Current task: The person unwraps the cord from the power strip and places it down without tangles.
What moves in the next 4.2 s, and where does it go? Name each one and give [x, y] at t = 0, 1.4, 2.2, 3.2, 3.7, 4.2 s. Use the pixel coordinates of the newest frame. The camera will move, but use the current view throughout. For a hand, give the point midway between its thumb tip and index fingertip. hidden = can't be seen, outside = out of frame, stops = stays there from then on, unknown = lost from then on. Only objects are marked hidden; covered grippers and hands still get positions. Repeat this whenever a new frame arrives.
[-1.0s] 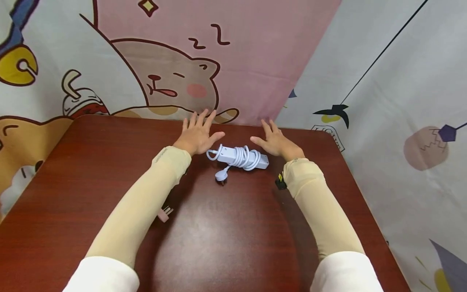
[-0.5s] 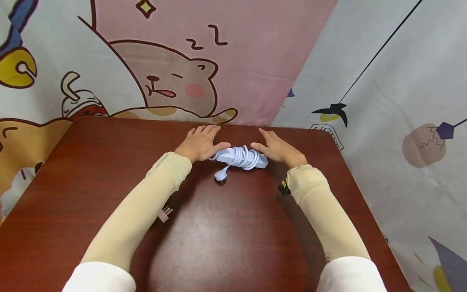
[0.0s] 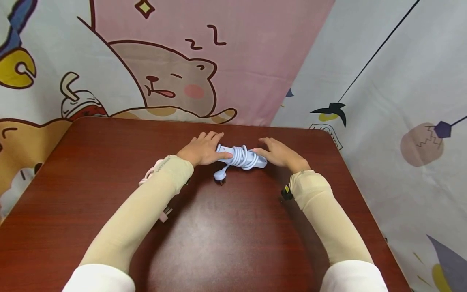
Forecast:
white power strip with cord: [242, 158] [241, 157] [238, 148] [233, 136] [232, 132] [229, 136]
left hand: [233, 144] [231, 155] [226, 148] [221, 136] [218, 131] [214, 137]
right hand: [262, 144] [261, 160] [258, 150] [258, 135] [259, 128] [256, 131]

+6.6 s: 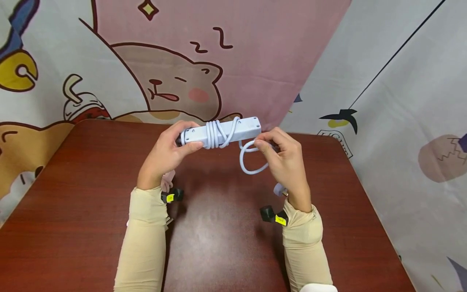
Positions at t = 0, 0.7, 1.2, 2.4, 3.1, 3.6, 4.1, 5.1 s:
white power strip with cord: [221, 133] [216, 130] [212, 126] [216, 134] [217, 136] [221, 140] [222, 140] [218, 135]
left hand: [206, 137] [201, 133] [196, 130] [201, 136] [201, 137] [207, 141] [208, 142] [203, 137]
right hand: [261, 143] [265, 150] [267, 158] [268, 167] [271, 165] [269, 133] [260, 138] [257, 145]

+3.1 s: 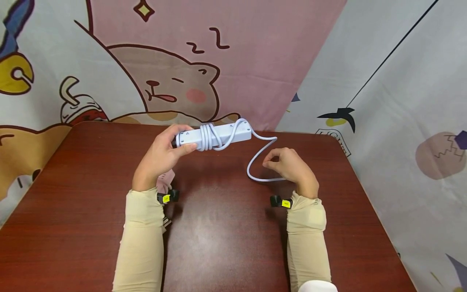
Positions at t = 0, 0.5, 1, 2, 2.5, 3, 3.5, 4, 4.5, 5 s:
white power strip with cord: [215, 136] [219, 141] [219, 141] [216, 135] [217, 136] [221, 139] [223, 145] [225, 150] [226, 151] [222, 146]
left hand: [199, 138] [204, 141] [205, 142] [201, 138] [202, 138] [204, 141] [208, 145] [211, 149] [212, 150] [209, 146]
right hand: [270, 164] [266, 133] [257, 137] [255, 145] [260, 144] [265, 140] [268, 137] stops

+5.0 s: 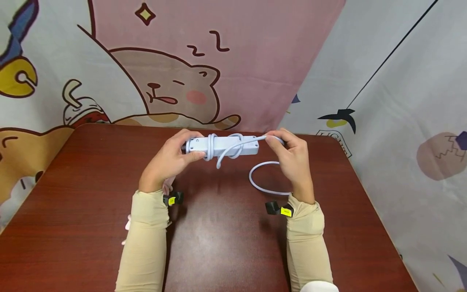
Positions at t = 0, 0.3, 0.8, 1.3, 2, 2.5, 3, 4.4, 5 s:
white power strip with cord: [223, 147] [220, 140] [216, 135] [216, 134] [219, 135] [223, 140] [226, 148] [219, 145] [213, 136]
left hand: [209, 147] [206, 142] [202, 138] [200, 137] [203, 138] [208, 142] [211, 148] [204, 146] [198, 139]
right hand: [271, 137] [271, 140] [273, 142] [274, 142] [278, 139] [280, 137] [288, 134] [310, 127] [319, 134]

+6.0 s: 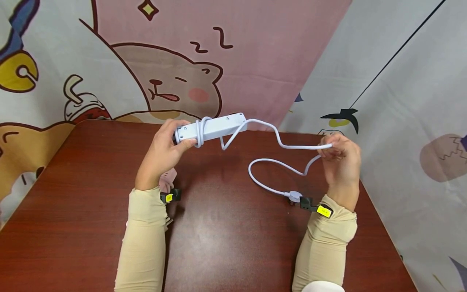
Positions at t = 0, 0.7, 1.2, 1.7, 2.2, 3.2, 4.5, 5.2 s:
white power strip with cord: [212, 128] [213, 127] [217, 129] [219, 131] [220, 133] [225, 142] [223, 146] [218, 138]
left hand: [196, 132] [197, 131] [201, 134] [204, 135] [205, 136] [209, 142] [209, 145] [204, 139]
right hand: [335, 144] [322, 142] [310, 137] [286, 136] [251, 148] [263, 142] [280, 134] [280, 144]

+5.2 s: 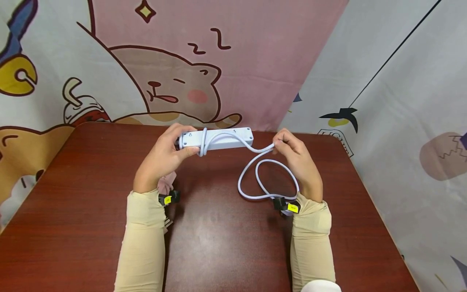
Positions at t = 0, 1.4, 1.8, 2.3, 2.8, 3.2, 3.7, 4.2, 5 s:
white power strip with cord: [217, 140] [212, 131] [213, 131] [215, 134] [219, 141] [223, 149] [222, 154] [218, 149] [212, 136]
left hand: [203, 140] [197, 135] [197, 135] [199, 137] [204, 142] [207, 148] [207, 152] [205, 148] [197, 137]
right hand: [279, 145] [267, 163] [269, 161] [273, 156] [274, 148] [276, 143] [282, 136] [289, 134] [295, 146]

